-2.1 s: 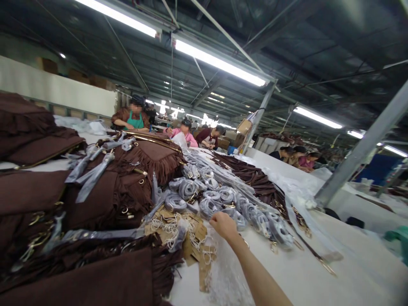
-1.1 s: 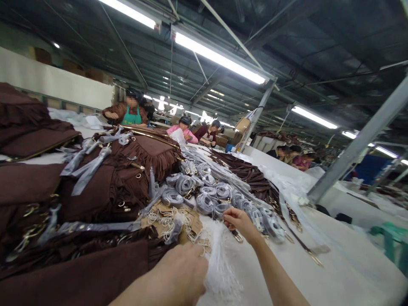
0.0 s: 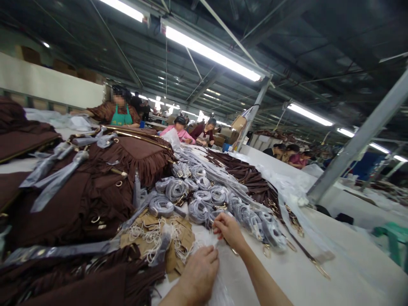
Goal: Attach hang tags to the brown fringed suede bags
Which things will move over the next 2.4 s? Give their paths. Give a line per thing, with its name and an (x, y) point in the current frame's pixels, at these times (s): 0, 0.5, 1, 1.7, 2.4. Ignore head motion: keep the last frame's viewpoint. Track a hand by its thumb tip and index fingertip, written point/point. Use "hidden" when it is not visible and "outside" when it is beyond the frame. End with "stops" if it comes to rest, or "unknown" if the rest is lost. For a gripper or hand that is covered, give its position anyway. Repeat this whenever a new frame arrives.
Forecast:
right hand: (212, 217)/(216, 223) (207, 218)/(212, 223) (216, 209)/(218, 212) (215, 205)/(217, 211) (198, 207)/(201, 213)

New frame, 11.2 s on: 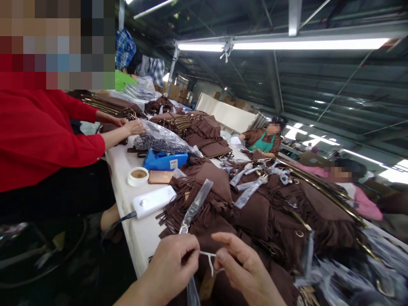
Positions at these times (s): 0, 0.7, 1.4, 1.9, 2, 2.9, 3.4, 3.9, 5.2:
kraft hang tag with white string: (207, 285) (214, 279) (219, 276) hidden hidden hidden hidden hidden (245, 249)
left hand: (195, 252)/(192, 266) (199, 271)/(199, 261) (200, 245)/(193, 264) (177, 229)/(188, 231) (177, 232)/(191, 234) (181, 223)/(185, 230) (192, 223)/(195, 222) (211, 226)/(203, 214) (226, 236)/(221, 232)
right hand: (215, 251)/(209, 242) (212, 250)/(216, 266) (211, 251)/(202, 235) (194, 233)/(188, 240) (194, 234)/(188, 241) (210, 230)/(201, 232) (214, 232)/(203, 229) (224, 240)/(216, 245) (239, 237)/(238, 252)

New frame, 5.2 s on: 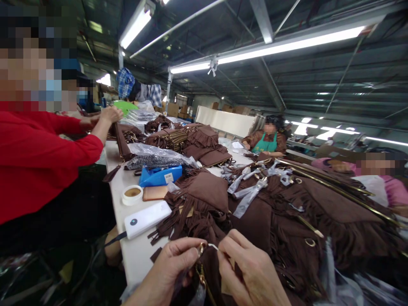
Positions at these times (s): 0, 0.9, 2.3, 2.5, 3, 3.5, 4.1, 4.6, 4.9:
brown fringed suede bag: (214, 251) (210, 256) (210, 263) (212, 264) (215, 267) (213, 268) (213, 267) (213, 271) (212, 272)
kraft hang tag with white string: (229, 265) (227, 292) hidden hidden hidden hidden hidden hidden hidden
left hand: (203, 251)/(207, 247) (207, 284)/(208, 273) (203, 262)/(197, 283) (193, 247)/(198, 260) (196, 240)/(200, 255) (200, 267)/(197, 276) (199, 262)/(191, 277) (194, 254)/(191, 264) (186, 248)/(181, 260)
right hand: (222, 252)/(223, 270) (218, 278)/(217, 291) (210, 290)/(211, 303) (210, 262)/(206, 281) (201, 266)/(203, 281) (201, 256)/(207, 276) (203, 253)/(202, 273) (202, 259)/(201, 277) (217, 282)/(207, 271)

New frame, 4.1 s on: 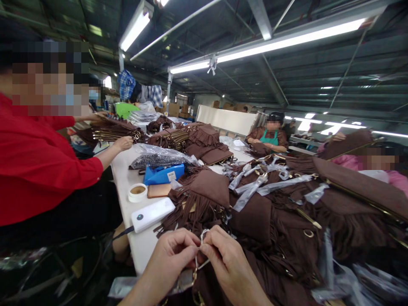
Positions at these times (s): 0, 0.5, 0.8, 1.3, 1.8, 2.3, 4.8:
kraft hang tag with white string: hidden hidden hidden (208, 267) (218, 265) (206, 280) hidden
left hand: (202, 249)/(195, 262) (197, 241)/(194, 251) (190, 236)/(185, 247) (195, 246)/(197, 227) (203, 264)/(217, 255) (207, 288)/(224, 246) unknown
right hand: (205, 242)/(205, 259) (205, 247)/(204, 263) (219, 268)/(209, 259) (223, 269)/(211, 277) (221, 265)/(211, 262) (213, 259)/(201, 260) unknown

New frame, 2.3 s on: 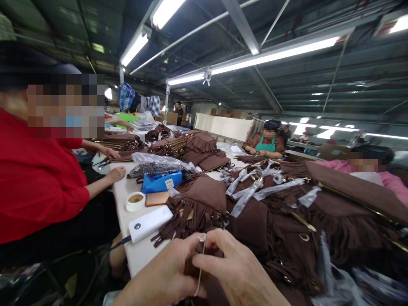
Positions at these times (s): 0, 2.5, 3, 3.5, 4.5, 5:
brown fringed suede bag: (214, 265) hidden (214, 198) stops
brown fringed suede bag: hidden hidden hidden (215, 283) outside outside

